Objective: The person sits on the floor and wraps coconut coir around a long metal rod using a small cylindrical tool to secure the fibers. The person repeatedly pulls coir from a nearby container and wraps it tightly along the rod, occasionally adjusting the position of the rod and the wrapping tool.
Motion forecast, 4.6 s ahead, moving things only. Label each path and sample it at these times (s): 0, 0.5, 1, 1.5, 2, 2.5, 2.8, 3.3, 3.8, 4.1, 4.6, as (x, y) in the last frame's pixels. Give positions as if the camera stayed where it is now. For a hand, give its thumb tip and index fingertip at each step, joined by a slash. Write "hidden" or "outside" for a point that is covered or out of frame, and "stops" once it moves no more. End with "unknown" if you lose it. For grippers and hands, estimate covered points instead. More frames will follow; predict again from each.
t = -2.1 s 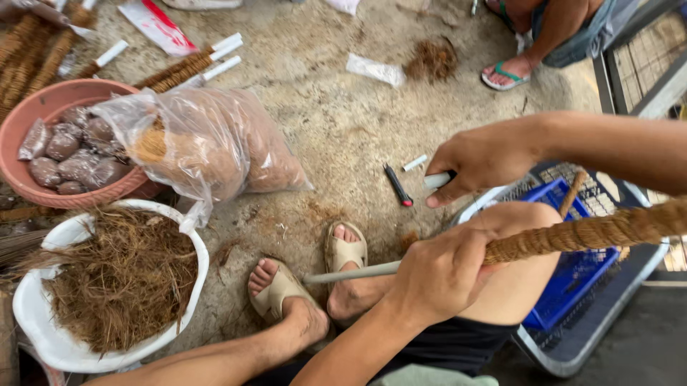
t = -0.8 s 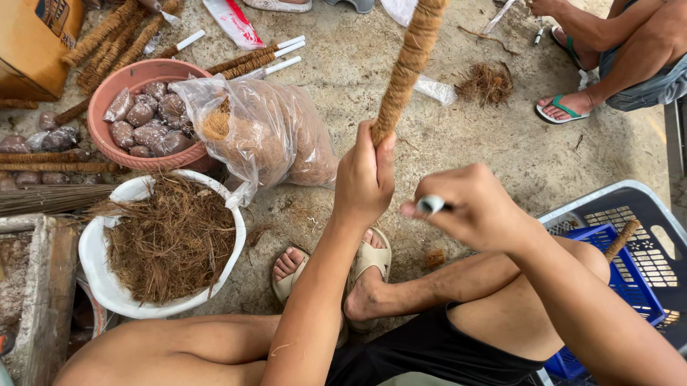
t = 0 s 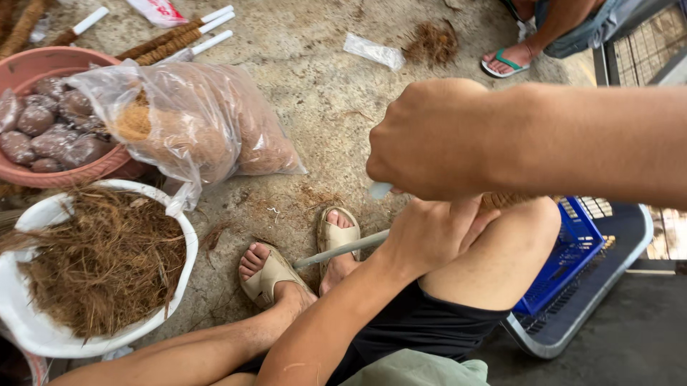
long gray rod partly wrapped in coir: (494, 200) (475, 187) (346, 115) (350, 110) (358, 108) (371, 111) (350, 95) (345, 101) (365, 95) (447, 126) (500, 231)
short gray tube wound with black thread: (380, 190) (458, 99) (410, 127) (411, 136) (419, 139) (425, 132) (421, 116) (435, 104) (409, 170) (368, 200) (450, 170)
left hand: (492, 219)/(484, 182) (463, 204)/(452, 182) (368, 124)/(355, 125) (371, 118)/(356, 121) (382, 122)/(362, 122) (392, 122)/(378, 120) (363, 109)/(351, 104) (358, 116)/(345, 103) (373, 111)/(363, 113) (438, 154)/(425, 150) (492, 248)/(467, 221)
right hand: (415, 184)/(420, 172) (429, 129)/(459, 137) (389, 121)/(371, 123) (390, 124)/(375, 110) (399, 128)/(379, 115) (402, 128)/(390, 130) (392, 114)/(399, 126) (407, 105)/(405, 109) (390, 186)/(412, 174) (411, 181)/(413, 176) (438, 196)/(451, 171)

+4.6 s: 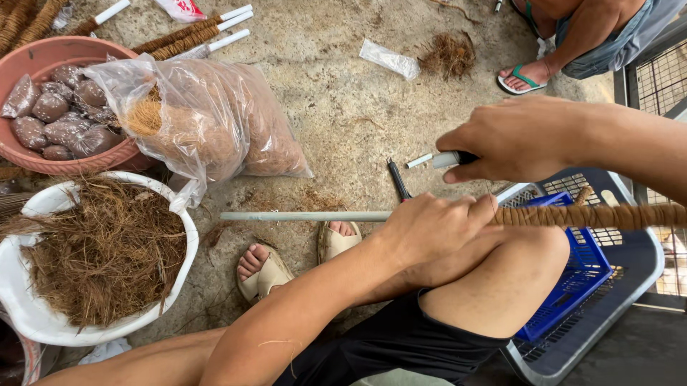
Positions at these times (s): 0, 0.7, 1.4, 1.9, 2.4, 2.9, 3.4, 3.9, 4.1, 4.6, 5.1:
long gray rod partly wrapped in coir: (505, 217) (434, 157) (380, 103) (371, 84) (406, 58) (390, 88) (395, 95) (399, 70) (396, 73) (392, 71) (374, 76)
short gray tube wound with black thread: (459, 158) (442, 129) (411, 101) (421, 94) (427, 86) (422, 76) (417, 79) (421, 77) (421, 81) (393, 96) (380, 105)
left hand: (496, 232)/(473, 208) (446, 170)/(437, 156) (386, 122)/(391, 105) (360, 84)/(369, 110) (374, 92)/(379, 75) (375, 95)/(365, 73) (381, 99)/(375, 81) (398, 104)/(378, 76) (404, 103)/(384, 74) (403, 107)/(385, 87) (397, 101)/(371, 103)
right hand: (447, 180)/(460, 160) (426, 135)/(430, 148) (393, 95)/(389, 105) (407, 77)/(396, 90) (405, 93)/(415, 81) (416, 95)/(425, 64) (425, 80)/(429, 61) (433, 78)/(448, 59) (434, 82)/(439, 63) (399, 90)/(413, 76) (383, 36)/(401, 58)

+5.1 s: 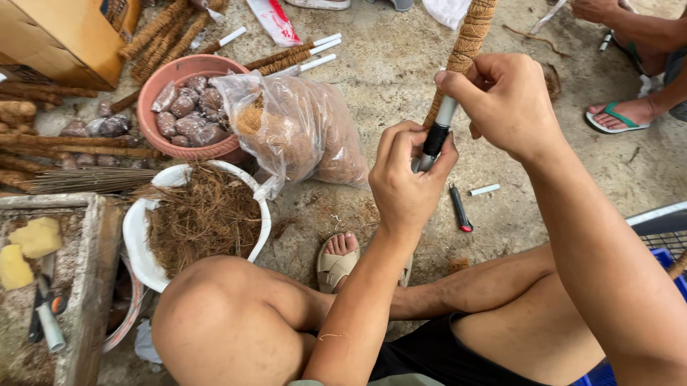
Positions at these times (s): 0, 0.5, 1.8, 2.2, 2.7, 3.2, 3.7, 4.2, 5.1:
long gray rod partly wrapped in coir: (434, 112) (423, 143) (426, 163) (426, 161) (424, 153) (442, 149) (430, 130) (487, 105) (492, 99)
short gray tube wound with black thread: (436, 137) (410, 166) (378, 293) (344, 318) (334, 285) (390, 251) (433, 220) (457, 216) (491, 183)
left hand: (451, 136)/(425, 135) (437, 162)/(424, 176) (387, 246)/(373, 292) (361, 276)/(350, 313) (356, 255)/(351, 287) (400, 261)/(387, 240) (394, 180)/(375, 138) (551, 55)/(510, 86) (519, 84)/(515, 80)
right hand: (447, 77)/(464, 96) (436, 91)/(440, 98) (422, 95)/(442, 112) (428, 93)/(447, 109) (423, 79)/(441, 100) (396, 256)/(406, 221) (422, 225)/(416, 225) (436, 205)/(447, 218) (466, 174)/(471, 168)

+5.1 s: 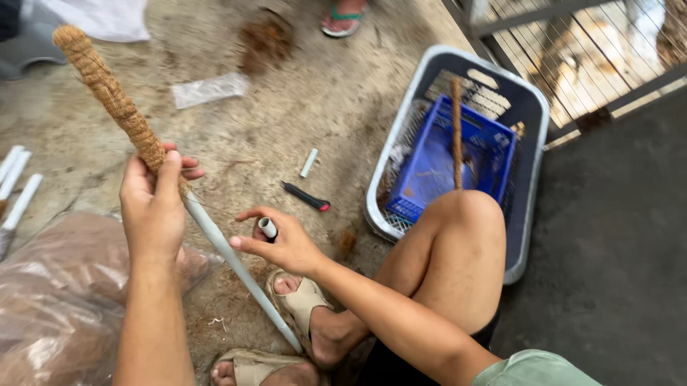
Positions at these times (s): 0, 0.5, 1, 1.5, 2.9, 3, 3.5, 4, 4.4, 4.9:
long gray rod partly wrapped in coir: (178, 184) (267, 158) (283, 152) (287, 154) (160, 213) (137, 231) (111, 307) (209, 235) (245, 175) (234, 206)
short gray tube wound with black thread: (268, 229) (289, 215) (298, 207) (302, 207) (221, 262) (208, 277) (209, 311) (262, 256) (280, 208) (267, 230)
clear plastic bag of coir: (70, 300) (70, 300) (70, 300) (70, 300) (70, 300) (70, 300) (70, 300) (70, 300) (70, 300) (98, 288)
left hand: (184, 156)/(182, 146) (331, 333)/(328, 327) outside outside (165, 315)/(149, 341) (47, 275)/outside outside/(26, 269) (145, 184)/(113, 126) outside outside
right hand: (238, 250)/(241, 231) (262, 222)/(277, 229) (271, 209)/(285, 220) (275, 211)/(285, 222) (190, 278)/(215, 281) (178, 298)/(210, 295) (187, 346)/(205, 320) (232, 261)/(227, 270) (254, 200)/(254, 214) (245, 224)/(243, 240)

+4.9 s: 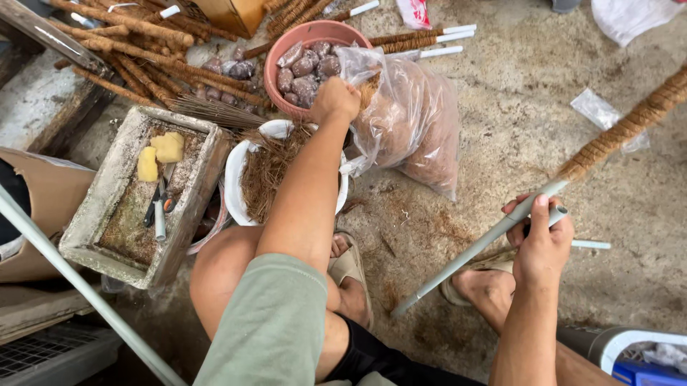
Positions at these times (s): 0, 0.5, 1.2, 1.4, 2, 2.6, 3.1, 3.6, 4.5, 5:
long gray rod partly wrapped in coir: (561, 179) (561, 177) (411, 74) (406, 71) (412, 75) (402, 80) (402, 73) (409, 71) (434, 122) (505, 128)
short gray tube wound with black thread: (547, 219) (541, 223) (419, 97) (413, 93) (418, 97) (407, 101) (407, 96) (413, 95) (440, 143) (496, 158)
tuft of golden coir fiber: hidden hidden (372, 100) (382, 83) (379, 84) (373, 85) (366, 80) (368, 79) (324, 32) (431, 88)
clear plastic bag of coir: (408, 118) (415, 113) (402, 105) (416, 100) (416, 101) (417, 99) (419, 97) (420, 100) (418, 118) (444, 124)
left hand: (354, 89)/(349, 94) (380, 79)/(379, 76) (387, 91)/(383, 86) (393, 68)/(388, 67) (395, 78)/(380, 67) (372, 58)/(366, 55) (354, 47)/(344, 45) (353, 44)/(348, 47) (304, 0)/(306, 24) (409, 71)/(416, 75)
right hand: (545, 196)/(525, 200) (538, 202)/(520, 203) (390, 105)/(402, 98) (387, 104)/(400, 109) (393, 107)/(406, 114) (389, 111)/(402, 119) (388, 108)/(398, 115) (395, 104)/(402, 108) (419, 149)/(426, 144) (479, 140)/(468, 142)

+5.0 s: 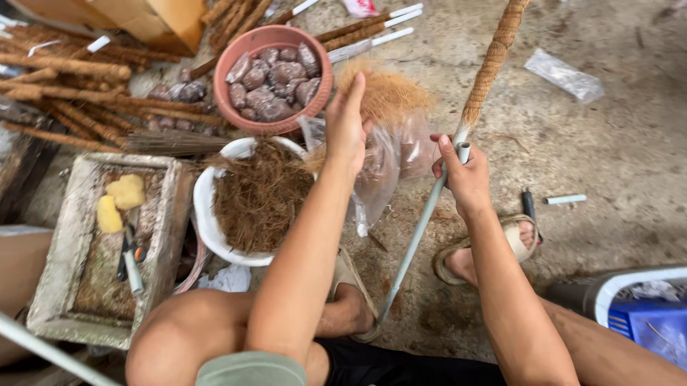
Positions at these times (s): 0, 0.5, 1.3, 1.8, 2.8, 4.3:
long gray rod partly wrapped in coir: (466, 123) (544, 159) (528, 172) (526, 165) (549, 152) (535, 171)
short gray tube wound with black thread: (463, 154) (525, 192) (520, 203) (518, 196) (539, 184) (532, 202)
tuft of golden coir fiber: (384, 94) (467, 164) (489, 163) (479, 168) (480, 171) (475, 199)
left hand: (358, 81)/(368, 83) (440, 156)/(441, 149) (486, 170)/(472, 152) (466, 158)/(459, 184) (473, 156)/(464, 174) (473, 179)/(482, 164)
right hand: (442, 140)/(432, 142) (491, 172)/(503, 187) (475, 197)/(488, 209) (481, 184)/(500, 201) (497, 172)/(511, 189) (493, 201)/(505, 220)

